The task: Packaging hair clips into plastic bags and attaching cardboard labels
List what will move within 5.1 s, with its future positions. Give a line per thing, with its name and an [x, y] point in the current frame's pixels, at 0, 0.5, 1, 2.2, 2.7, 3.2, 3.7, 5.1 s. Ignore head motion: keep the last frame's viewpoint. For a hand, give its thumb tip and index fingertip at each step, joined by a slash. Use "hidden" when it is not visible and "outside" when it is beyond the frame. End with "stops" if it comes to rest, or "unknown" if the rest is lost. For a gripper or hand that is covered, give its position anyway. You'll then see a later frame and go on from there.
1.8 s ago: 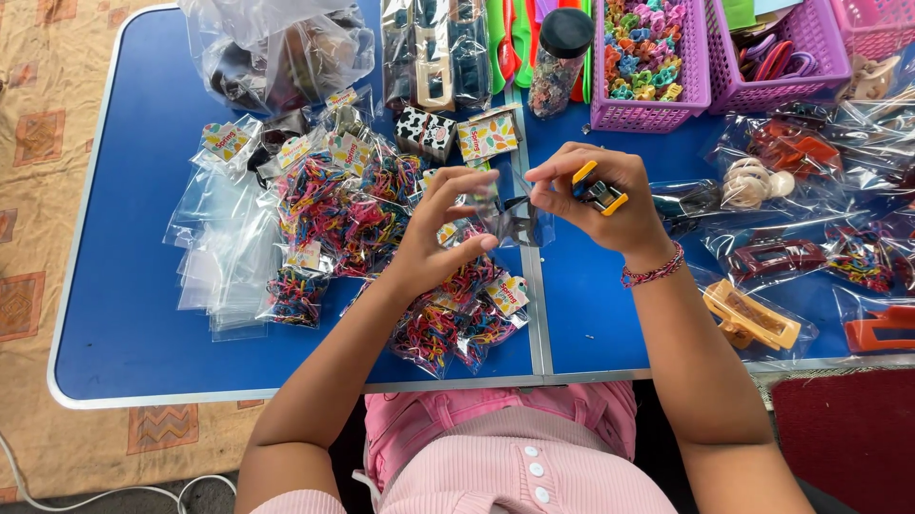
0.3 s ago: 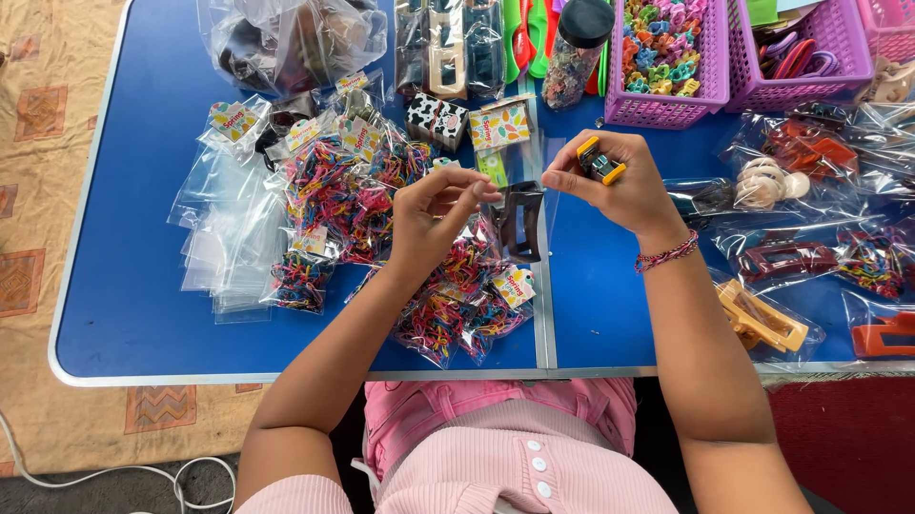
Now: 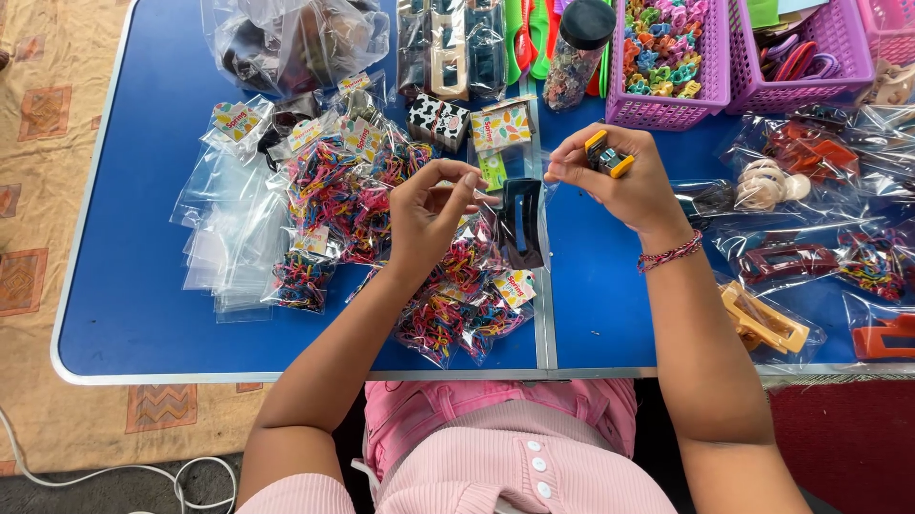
yellow and black stapler: [608, 156] [595, 162] [585, 168] [599, 157] [585, 168] [579, 168] [591, 160] [609, 114]
dark hair clip in clear bag: [520, 221] [519, 231] [520, 233] [511, 242] [512, 241] [509, 239] [502, 235] [484, 215]
colorful Spring cardboard label: [502, 127] [502, 127] [502, 127] [502, 127] [502, 127] [502, 127] [502, 127] [534, 115]
left hand: [477, 178]/[484, 176] [503, 201]/[505, 170] [504, 199]/[511, 186] [490, 195]/[508, 191] [478, 190]/[501, 169] [495, 199]/[501, 184] [486, 191]/[499, 187] [462, 180]/[478, 176]
right hand: [548, 165]/[552, 159] [537, 180]/[543, 167] [533, 183]/[531, 176] [548, 164]/[549, 162] [537, 190]/[534, 173] [533, 188]/[532, 176] [543, 169]/[542, 165] [550, 114]/[569, 111]

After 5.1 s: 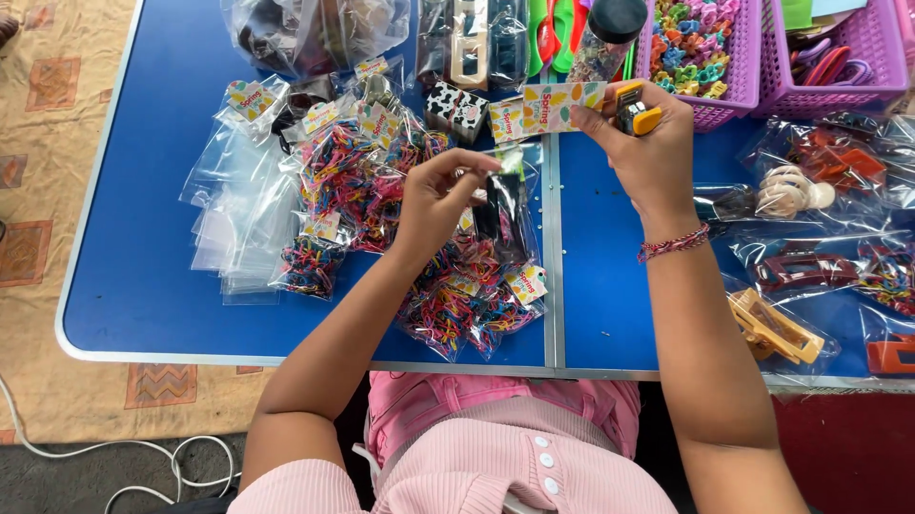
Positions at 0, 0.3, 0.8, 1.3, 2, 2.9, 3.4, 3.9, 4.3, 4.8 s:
yellow and black stapler: [636, 111] [651, 122] [617, 148] [604, 167] [609, 158] [565, 180] [573, 182] [587, 171] [610, 149] [594, 162]
dark hair clip in clear bag: [503, 208] [488, 192] [488, 196] [540, 263] stops
colorful Spring cardboard label: [560, 109] [577, 127] [560, 171] [563, 186] [544, 179] [521, 167] [518, 185] [518, 174] [500, 162] [510, 169]
left hand: [481, 171]/[498, 168] [456, 162]/[474, 154] [455, 149]/[469, 141] [532, 218]/[553, 215] [522, 195]/[523, 155] [508, 185]/[499, 154] [521, 210]/[512, 148] [519, 201]/[508, 141] [502, 186]/[487, 132] [512, 195]/[500, 134]
right hand: [576, 108]/[595, 106] [586, 131]/[612, 118] [573, 178]/[583, 138] [579, 193]/[588, 167] [562, 194]/[574, 164] [516, 196]/[523, 161] [523, 221]/[524, 172] [536, 200]/[539, 164] [560, 170]/[571, 141] [543, 190]/[545, 156]

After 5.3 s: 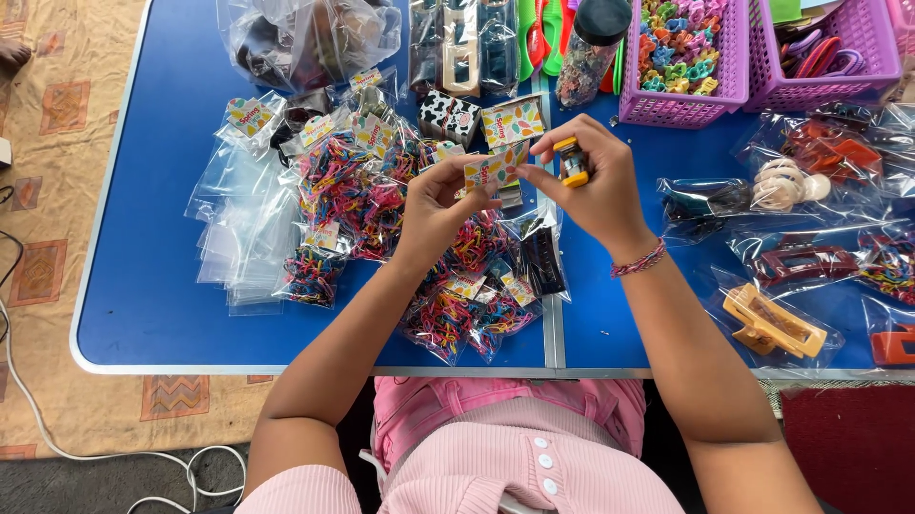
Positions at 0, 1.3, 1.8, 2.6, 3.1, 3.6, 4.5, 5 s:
yellow and black stapler: [572, 163] [555, 180] [541, 195] [586, 148] [548, 185] [554, 187] [578, 168] [575, 168]
colorful Spring cardboard label: [496, 168] [494, 177] [497, 175] [495, 166] [487, 171] [500, 181] [511, 179] [513, 182]
right hand: [517, 165]/[533, 154] [511, 182]/[514, 174] [512, 183]/[514, 177] [559, 130]/[558, 135] [503, 186]/[508, 149] [506, 195]/[507, 168] [522, 172]/[527, 159] [522, 173]/[529, 164]

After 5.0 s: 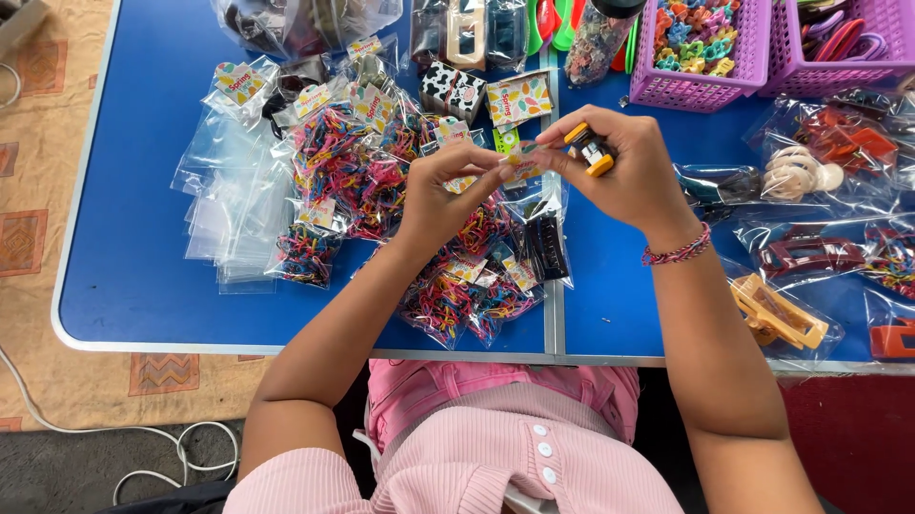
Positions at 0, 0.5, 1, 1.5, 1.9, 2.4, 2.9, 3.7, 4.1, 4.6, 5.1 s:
yellow and black stapler: [588, 150] [641, 120] [612, 158] [620, 154] [604, 162] [604, 160] [597, 157] [606, 157] [592, 163] stops
dark hair clip in clear bag: [545, 246] [549, 238] [544, 221] [550, 224] [550, 220] [543, 218] [526, 222] [532, 221] stops
colorful Spring cardboard label: [522, 163] [573, 117] [570, 114] [575, 105] [542, 130] [542, 129] [532, 137] [536, 154] [526, 162] stops
left hand: [506, 169]/[510, 156] [521, 192]/[524, 184] [511, 171]/[527, 157] [507, 178]/[539, 175] [522, 182]/[538, 177] [521, 181]/[519, 153] [511, 175]/[523, 167] [504, 170]/[522, 166] [525, 191]/[523, 178] [523, 183]/[526, 172] [520, 179]/[527, 166]
right hand: [532, 153]/[540, 144] [588, 115]/[596, 102] [587, 117]/[588, 108] [587, 117]/[587, 108] [554, 174]/[557, 130] [554, 170]/[555, 125] [547, 182]/[550, 134] [546, 174]/[553, 140] [537, 181]/[540, 154] [546, 164]/[547, 151] [548, 151]/[551, 143]

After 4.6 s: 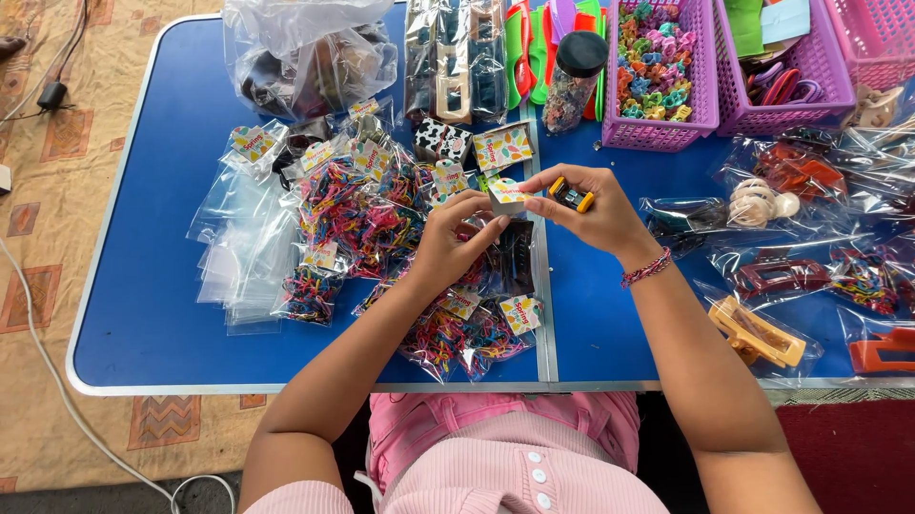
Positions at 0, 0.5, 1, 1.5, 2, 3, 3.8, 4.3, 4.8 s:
yellow and black stapler: [570, 196] [569, 198] [575, 197] [574, 194] [575, 196] [572, 190] [605, 172] [586, 184] [577, 193]
dark hair clip in clear bag: [513, 256] [516, 255] [515, 256] [521, 252] [517, 249] [521, 248] [521, 240] [522, 237] [524, 246]
colorful Spring cardboard label: [505, 196] [510, 196] [511, 195] [529, 195] [522, 193] [521, 191] [557, 146] [529, 174] [523, 191]
left hand: [506, 220]/[509, 210] [504, 216]/[510, 204] [503, 217]/[511, 208] [497, 216]/[512, 207] [496, 213]/[500, 193] [499, 211]/[489, 184] [500, 210]/[501, 194] [497, 210]/[498, 186] [502, 216]/[504, 193]
right hand: [526, 202]/[526, 190] [527, 191]/[529, 184] [534, 182]/[537, 179] [534, 192]/[533, 180] [543, 191]/[532, 186] [528, 208]/[530, 181] [561, 158]/[567, 146] [537, 185]/[542, 173] [525, 213]/[532, 188]

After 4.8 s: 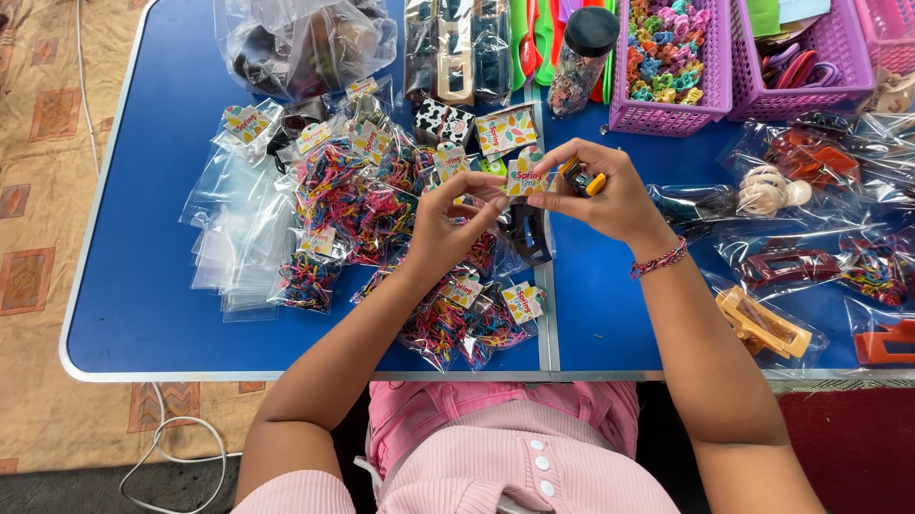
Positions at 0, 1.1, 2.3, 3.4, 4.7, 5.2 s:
yellow and black stapler: [583, 178] [617, 157] [583, 187] [604, 170] [576, 183] [572, 187]
colorful Spring cardboard label: [528, 176] [559, 129] [524, 193] [520, 191] [520, 190] [514, 195]
left hand: [506, 201]/[508, 178] [503, 201]/[503, 186] [508, 207]/[505, 188] [508, 202]/[509, 196] [509, 207]/[504, 198] [503, 199]/[506, 182]
right hand: [529, 199]/[537, 173] [562, 154]/[576, 134] [535, 192]/[536, 187] [556, 200]/[554, 159] [527, 194]/[534, 185] [525, 196]/[530, 193]

